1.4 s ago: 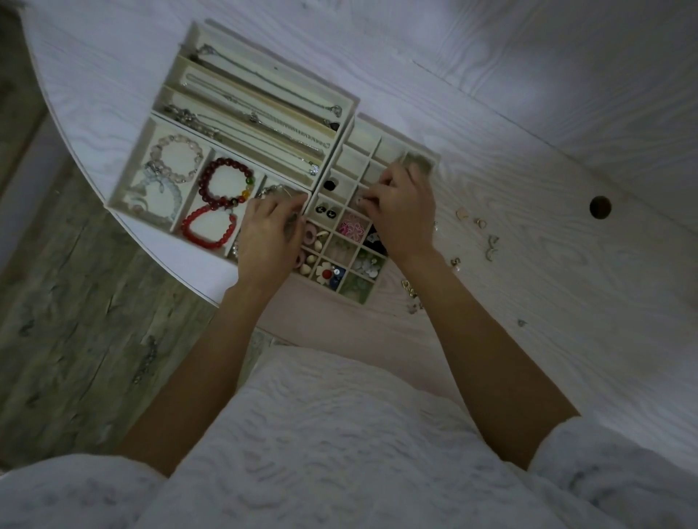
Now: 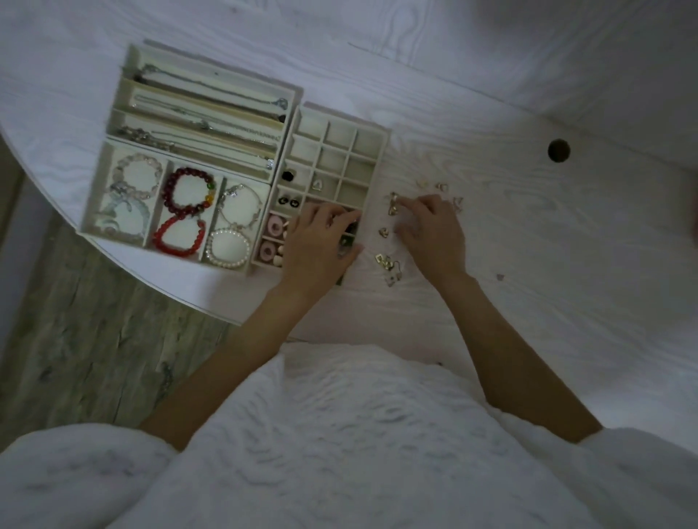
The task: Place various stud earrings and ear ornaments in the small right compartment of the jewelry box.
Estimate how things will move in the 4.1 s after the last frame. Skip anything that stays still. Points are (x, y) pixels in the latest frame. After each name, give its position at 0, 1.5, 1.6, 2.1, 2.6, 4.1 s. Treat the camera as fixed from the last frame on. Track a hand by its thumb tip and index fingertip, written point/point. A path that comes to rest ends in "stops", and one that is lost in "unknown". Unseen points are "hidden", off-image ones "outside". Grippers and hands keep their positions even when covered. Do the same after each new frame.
silver teardrop earring: (458, 203) (449, 194) (449, 195) (453, 213) (328, 187) (325, 187)
left hand: (357, 243)/(349, 216) (349, 239)/(352, 216) (350, 240)/(352, 218) (351, 240)/(354, 217) (325, 240)/(324, 223) (311, 222)/(305, 201)
right hand: (403, 223)/(401, 202) (454, 193)/(450, 188) (453, 200)/(448, 188) (448, 219)/(449, 214) (328, 186)/(325, 180) (409, 169)/(405, 158)

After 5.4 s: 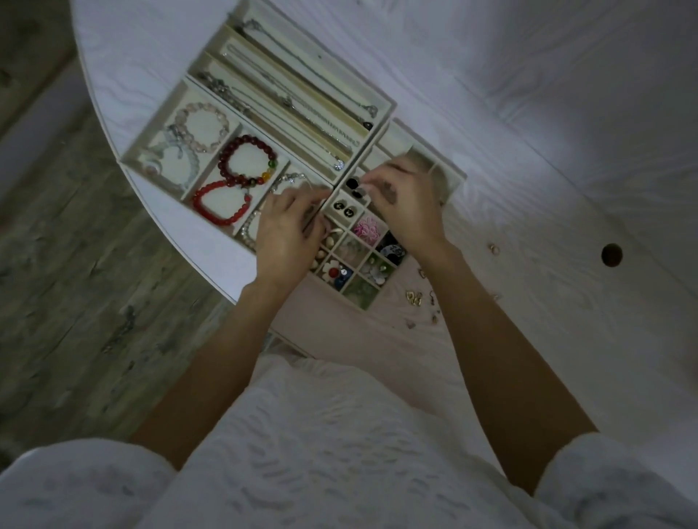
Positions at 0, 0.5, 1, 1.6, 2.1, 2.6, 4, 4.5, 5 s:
gold pearl stud earring: (493, 249) (493, 249) (493, 249) (493, 249) (493, 249) (493, 249) hidden (449, 251) (477, 258)
left hand: (318, 215)/(324, 190) (316, 213)/(323, 191) (318, 210)/(323, 191) (316, 211)/(323, 190) (318, 209)/(324, 190) (319, 210)/(325, 189) (410, 268)/(401, 242) (427, 257)/(431, 235) (439, 260)/(447, 247)
right hand: (368, 185)/(364, 180) (362, 193)/(356, 185) (356, 190)/(359, 181) (348, 190)/(361, 189) (374, 177)/(372, 182) (370, 175)/(372, 179) (449, 252)/(455, 238) (453, 252)/(454, 244) (483, 264)/(479, 250)

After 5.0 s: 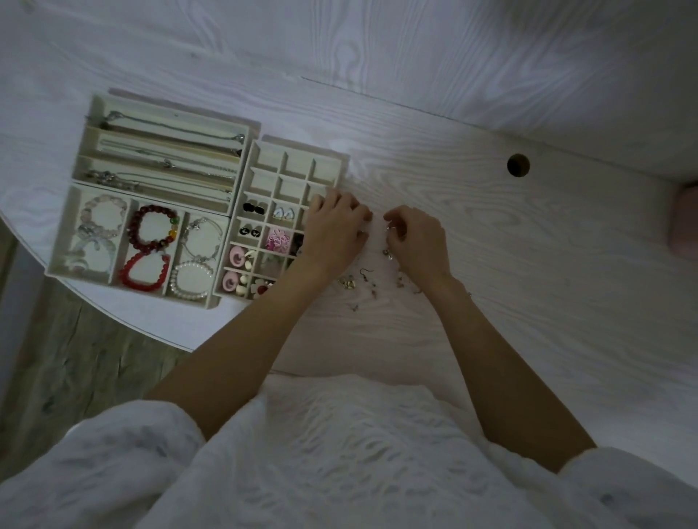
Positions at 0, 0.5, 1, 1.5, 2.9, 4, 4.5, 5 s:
gold pearl stud earring: (389, 224) (318, 211) (309, 221) (310, 224) (302, 226) (308, 226) (313, 225) (307, 225)
left hand: (357, 239)/(358, 225) (304, 230)/(289, 208) (301, 224)/(294, 227) (300, 229)/(304, 227) (288, 243)/(282, 229) stops
right hand: (394, 227)/(387, 216) (320, 210)/(315, 209) (320, 213)/(320, 214) (318, 224)/(319, 232) (306, 223)/(310, 223) (318, 224)/(313, 227) (315, 215)/(318, 218) (318, 223)/(320, 230)

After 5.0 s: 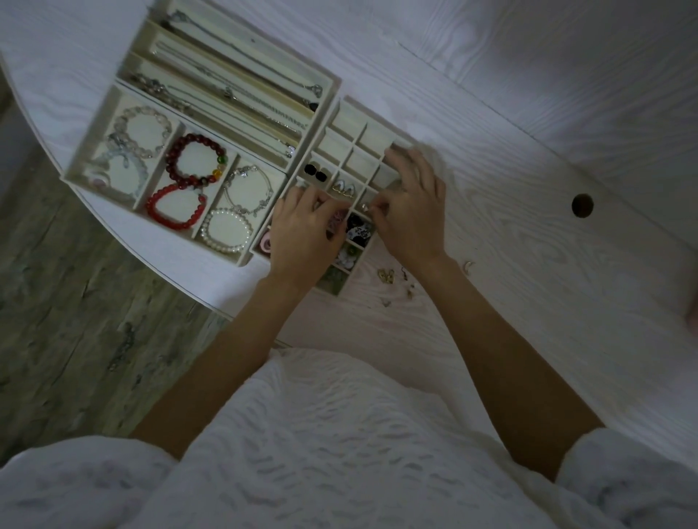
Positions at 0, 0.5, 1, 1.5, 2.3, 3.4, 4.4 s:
gold pearl stud earring: hidden (435, 256) (435, 256) (435, 256) (435, 256) (381, 213) (373, 213)
left hand: (340, 220)/(340, 203) (339, 221)/(342, 202) (341, 220)/(342, 203) (340, 221)/(341, 202) (365, 247)/(365, 227) (366, 249)/(343, 205) (365, 253)/(343, 205)
right hand: (376, 207)/(375, 215) (375, 201)/(379, 208) (379, 197)/(376, 208) (373, 201)/(375, 207) (442, 305)/(464, 279) (389, 214)/(379, 205) (379, 210)/(378, 221)

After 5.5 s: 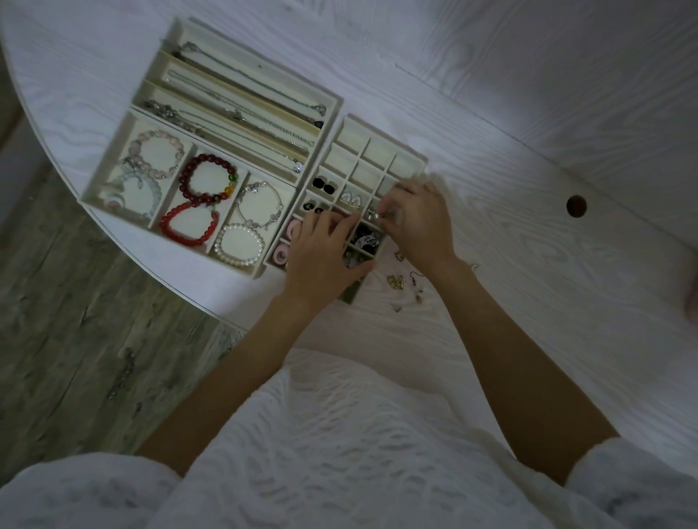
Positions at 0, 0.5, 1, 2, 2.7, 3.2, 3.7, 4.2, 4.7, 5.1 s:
crescent moon earring: (474, 266) (474, 266) (474, 266) (474, 266) (474, 266) (474, 266) (461, 260) (448, 255) (426, 212) (394, 185)
right hand: (381, 217)/(380, 213) (394, 211)/(383, 213) (384, 217)/(380, 215) (392, 204)/(385, 201) (397, 205)/(393, 212) (394, 215)/(394, 221) (463, 229)/(463, 218) (448, 257)/(449, 248) (423, 211)/(421, 211) (396, 185)/(395, 190)

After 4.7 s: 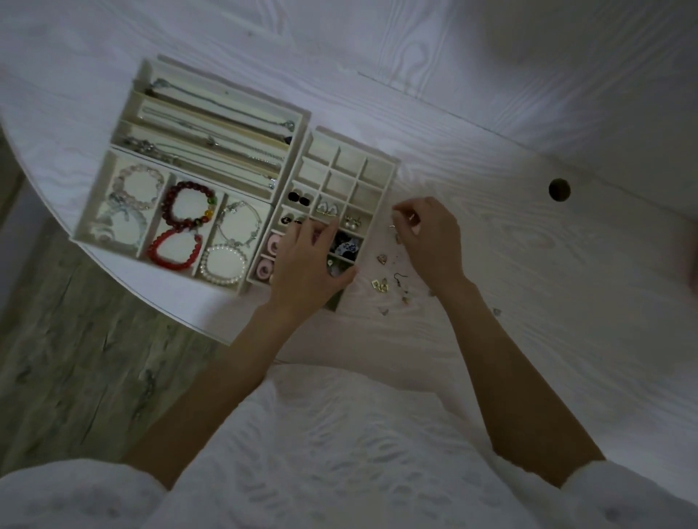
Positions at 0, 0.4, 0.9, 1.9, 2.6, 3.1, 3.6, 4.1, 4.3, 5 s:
crescent moon earring: (399, 213) (366, 190) (362, 197) stops
right hand: (396, 212)/(396, 212) (367, 190)/(368, 194) (371, 192)/(366, 190) (366, 198)/(362, 193) (365, 190)/(365, 190) (373, 192)/(371, 192) (376, 190)/(372, 190) (414, 220)/(417, 210) (389, 285)/(412, 250) (389, 287)/(388, 279)

